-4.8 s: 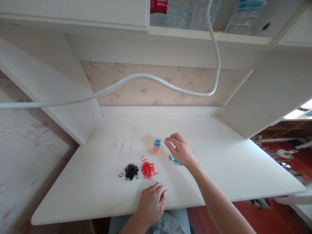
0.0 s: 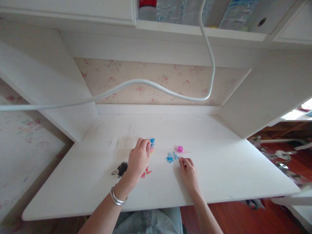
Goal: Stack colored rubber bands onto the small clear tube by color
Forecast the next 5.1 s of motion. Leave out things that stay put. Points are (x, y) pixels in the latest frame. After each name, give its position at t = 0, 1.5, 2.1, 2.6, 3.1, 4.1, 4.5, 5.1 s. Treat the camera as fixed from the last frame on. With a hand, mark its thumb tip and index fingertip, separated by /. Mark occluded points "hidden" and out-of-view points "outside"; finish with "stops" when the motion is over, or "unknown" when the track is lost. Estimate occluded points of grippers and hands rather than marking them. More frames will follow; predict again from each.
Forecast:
blue rubber band: (177, 157) (150, 140) hidden hidden hidden hidden hidden hidden
blue rubber band: hidden hidden hidden hidden (166, 164) (156, 142) hidden hidden
blue rubber band: hidden hidden hidden hidden hidden (176, 160) (175, 159) (153, 143)
left hand: (150, 144)/(150, 144) (153, 182)/(157, 185) (153, 183)/(157, 186) (154, 184)/(157, 186) (166, 169)/(166, 168) (153, 145)/(153, 145) (148, 142)/(148, 140) (153, 183)/(157, 183)
right hand: (181, 160)/(178, 160) (152, 143)/(152, 139) (154, 147)/(151, 143) (155, 146)/(152, 140) (178, 160)/(176, 157) (179, 161)/(176, 160) (178, 160)/(176, 161) (158, 143)/(156, 145)

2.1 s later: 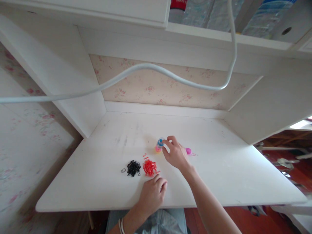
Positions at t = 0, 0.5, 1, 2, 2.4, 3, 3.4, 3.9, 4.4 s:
blue rubber band: hidden hidden (176, 165) (168, 143) hidden hidden hidden hidden hidden
blue rubber band: hidden hidden hidden (184, 161) (184, 160) (166, 143) hidden hidden hidden
left hand: (164, 183)/(167, 186) (165, 184)/(168, 187) (176, 170)/(176, 169) (167, 146)/(166, 145) (161, 142)/(161, 141) (164, 183)/(167, 183) (163, 183)/(167, 183) (169, 177)/(171, 177) (176, 160)/(175, 160)
right hand: (165, 148)/(162, 143) (168, 146)/(165, 140) (188, 162)/(185, 158) (188, 163)/(185, 162) (188, 162)/(184, 162) (171, 144)/(168, 145) (167, 139)/(164, 140) (187, 159)/(184, 155) (186, 158)/(183, 156)

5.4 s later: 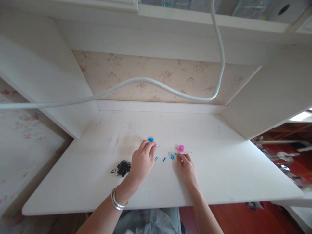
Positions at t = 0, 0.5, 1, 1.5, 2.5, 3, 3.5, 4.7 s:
blue rubber band: (176, 154) (176, 154) (152, 138) (151, 139) hidden hidden hidden hidden
blue rubber band: (164, 159) (164, 159) (164, 159) (164, 159) (164, 159) (164, 159) (163, 159) (151, 138)
left hand: (155, 147)/(156, 146) (148, 142)/(149, 140) (150, 176)/(153, 178) (147, 183)/(152, 186) (149, 184)/(152, 188) (154, 165)/(154, 165) (153, 159)/(154, 160) (152, 183)/(156, 183)
right hand: (178, 157)/(176, 155) (179, 156)/(176, 155) (156, 140)/(153, 140) (152, 142)/(153, 138) (153, 145)/(151, 141) (167, 155)/(165, 155) (166, 160)/(164, 160) (154, 140)/(151, 139)

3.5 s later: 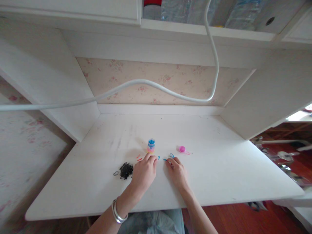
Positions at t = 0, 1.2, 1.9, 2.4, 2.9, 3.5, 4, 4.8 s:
blue rubber band: (165, 160) (153, 140) hidden hidden hidden hidden hidden hidden
left hand: (156, 160)/(157, 161) (155, 184)/(159, 184) (159, 178)/(162, 180) (171, 161)/(171, 160) (172, 161)/(173, 161) (153, 142)/(153, 141) (155, 146)/(150, 137) (154, 146)/(153, 142)
right hand: (168, 161)/(166, 161) (156, 141)/(153, 140) (177, 161)/(175, 157) (177, 162)/(174, 162) (179, 160)/(177, 160) stops

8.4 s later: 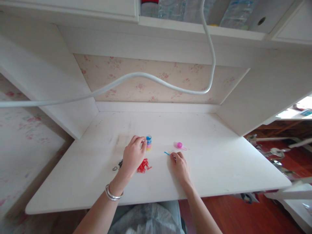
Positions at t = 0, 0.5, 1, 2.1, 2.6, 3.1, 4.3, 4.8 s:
blue rubber band: (167, 153) (163, 146) (148, 137) hidden hidden hidden hidden hidden
left hand: (145, 142)/(146, 140) (164, 159)/(164, 155) unknown
right hand: (172, 156)/(170, 156) (166, 147)/(163, 148) (150, 138)/(148, 137) (166, 158)/(163, 159) (155, 169)/(153, 166) (155, 149)/(149, 138) (153, 141)/(151, 138) (166, 173)/(167, 160)

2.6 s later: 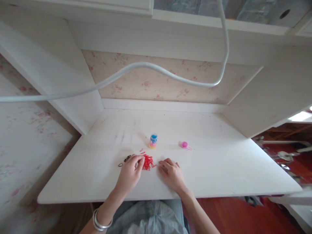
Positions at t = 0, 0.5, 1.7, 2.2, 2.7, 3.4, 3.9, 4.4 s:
red rubber band: (155, 166) (155, 166) (155, 166) (155, 166) (155, 166) (154, 165) (157, 153) (159, 139)
left hand: (144, 159)/(146, 159) (142, 173)/(146, 173) (142, 174)/(145, 174) (146, 171)/(144, 169) (144, 169)/(145, 170) (155, 136)/(155, 136) (150, 139)/(151, 137) (144, 170)/(145, 167)
right hand: (161, 167)/(158, 164) (161, 147)/(156, 136) (161, 139)/(158, 136) (176, 172)/(177, 159) (171, 172)/(167, 166) (160, 166)/(157, 167) (161, 165)/(158, 167) (162, 138)/(159, 141)

